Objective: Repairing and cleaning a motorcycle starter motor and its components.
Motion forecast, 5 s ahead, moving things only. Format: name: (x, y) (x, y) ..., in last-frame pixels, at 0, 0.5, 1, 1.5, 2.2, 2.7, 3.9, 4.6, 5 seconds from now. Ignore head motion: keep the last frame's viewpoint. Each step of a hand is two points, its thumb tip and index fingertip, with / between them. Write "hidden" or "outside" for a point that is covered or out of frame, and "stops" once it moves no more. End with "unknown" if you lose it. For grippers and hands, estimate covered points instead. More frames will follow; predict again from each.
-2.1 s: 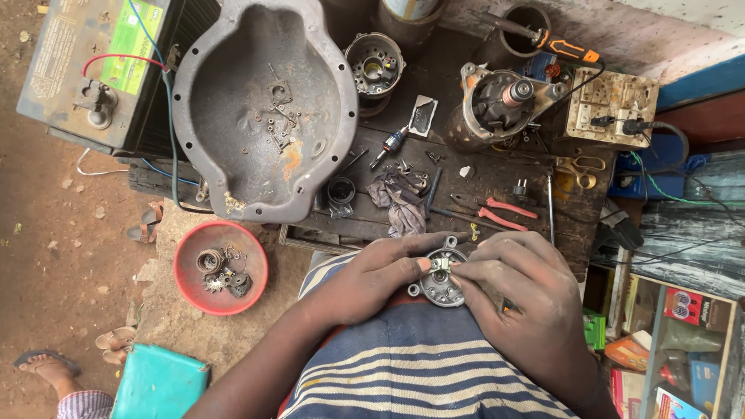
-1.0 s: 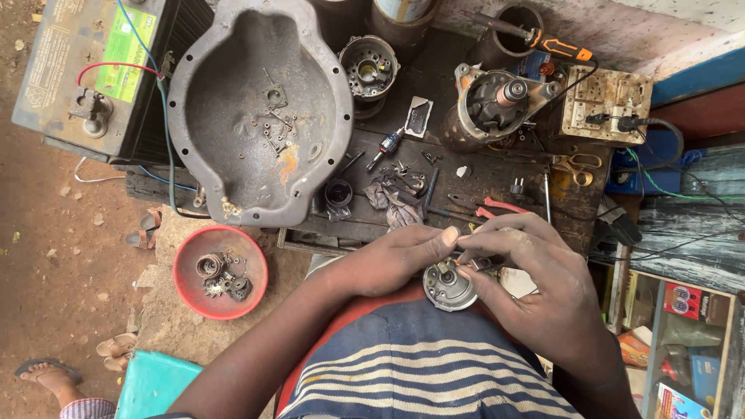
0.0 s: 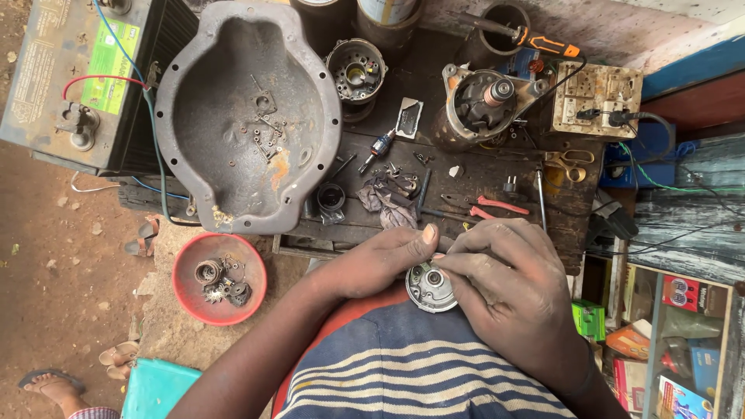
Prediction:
round silver starter motor end cap: (432, 285) (433, 285) (434, 284) (435, 285) (435, 283) (393, 262) (378, 244) (459, 231) (480, 237)
left hand: (431, 233)/(459, 267) (432, 229)/(466, 260) (428, 231)/(467, 252) (430, 235)/(465, 255) (432, 239)/(464, 250) (382, 224)/(415, 228) (359, 211)/(387, 212) (443, 202)/(464, 203) (465, 205)/(482, 205)
right hand: (440, 273)/(443, 259) (441, 271)/(444, 256) (446, 269)/(451, 256) (446, 271)/(451, 257) (447, 268)/(452, 251) (538, 192)/(540, 187) (520, 148)/(519, 137) (522, 122)/(523, 116) (513, 127)/(519, 121)

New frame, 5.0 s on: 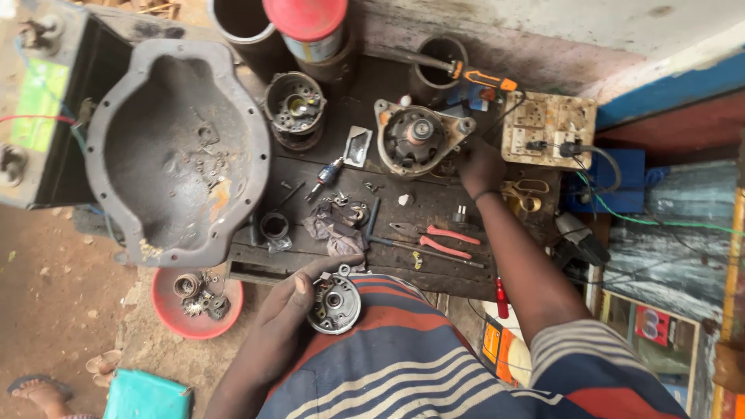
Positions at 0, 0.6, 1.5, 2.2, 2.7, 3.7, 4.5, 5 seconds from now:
round silver starter motor end cap: (333, 303) (352, 332) (360, 359) (321, 348) (305, 342) (272, 322) (265, 328) (262, 327)
long red-handled screwdriver: (499, 285) (499, 285) (499, 285) (499, 285) (487, 254) (540, 253) (474, 298) (470, 299)
left hand: (304, 273)/(353, 262) (321, 299)/(380, 289) (331, 313)/(385, 314) (329, 303)/(346, 290) (311, 299)/(321, 304) (278, 281)/(289, 289) (272, 288)/(281, 292) (269, 286)/(281, 290)
right hand: (459, 155)/(465, 149) (498, 226)/(500, 226) (441, 325)/(437, 315) (349, 305)/(343, 295) (496, 247)/(481, 239) (594, 301)/(556, 287) (545, 335)/(517, 312) (542, 337)/(517, 314)

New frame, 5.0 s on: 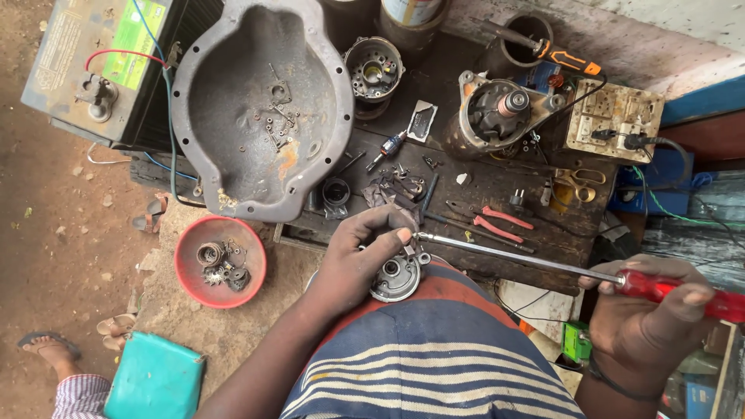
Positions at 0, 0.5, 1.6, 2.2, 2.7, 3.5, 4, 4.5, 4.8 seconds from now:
long red-handled screwdriver: (580, 271) (582, 298) (568, 232) (560, 277) (564, 293) (563, 312) (553, 304) (553, 289) (551, 287)
left hand: (407, 234)/(411, 241) (407, 236)/(411, 244) (376, 251)/(401, 250) (385, 271)/(401, 252) (387, 272)/(402, 252) (385, 273)/(401, 250) stops
right hand: (689, 303)/(637, 287) (713, 354)/(664, 298) (544, 227)/(540, 222) (537, 264)/(542, 263) (506, 281)/(521, 268) (466, 296)/(481, 279) (449, 300)/(464, 276) (450, 291)/(467, 266) (448, 290)/(465, 265)

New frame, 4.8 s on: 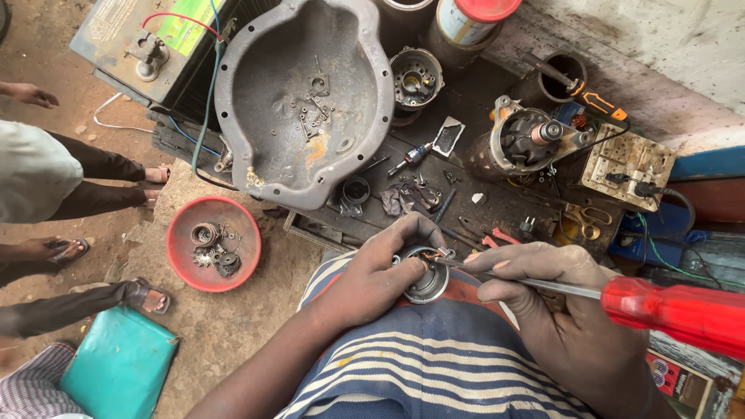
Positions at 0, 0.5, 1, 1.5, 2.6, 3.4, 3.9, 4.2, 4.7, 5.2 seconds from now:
long red-handled screwdriver: (600, 296) (596, 296) (592, 259) (597, 262) (595, 264) (607, 269) (581, 237) (561, 237) (578, 245) (603, 242)
left hand: (419, 268)/(437, 247) (418, 269)/(436, 249) (420, 266)/(438, 253) (416, 265)/(435, 251) (417, 260)/(439, 247) (420, 258)/(442, 245) (421, 252)/(442, 239) stops
right hand: (491, 291)/(510, 269) (484, 291)/(504, 265) (470, 275)/(494, 252) (477, 275)/(495, 246) (508, 267)/(507, 230) (502, 267)/(503, 233) (492, 241)/(480, 236) (486, 248)/(480, 232) (482, 250)/(482, 242) (492, 246)/(491, 231)

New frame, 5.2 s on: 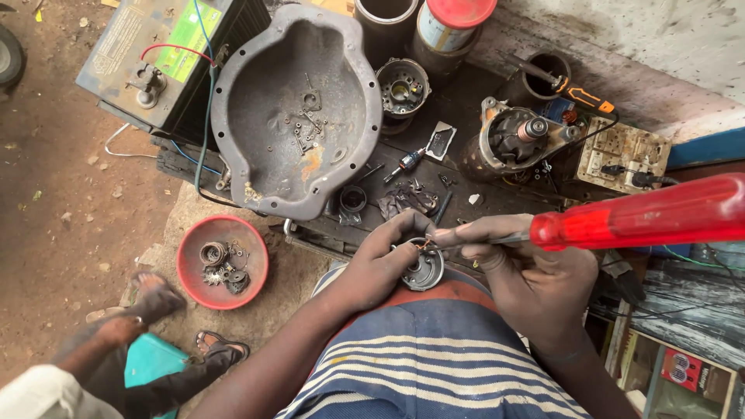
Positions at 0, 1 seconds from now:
long red-handled screwdriver: (576, 228) (578, 274)
left hand: (415, 250)/(434, 237) (403, 268)/(437, 249)
right hand: (472, 239)/(470, 226) (599, 271)/(644, 194)

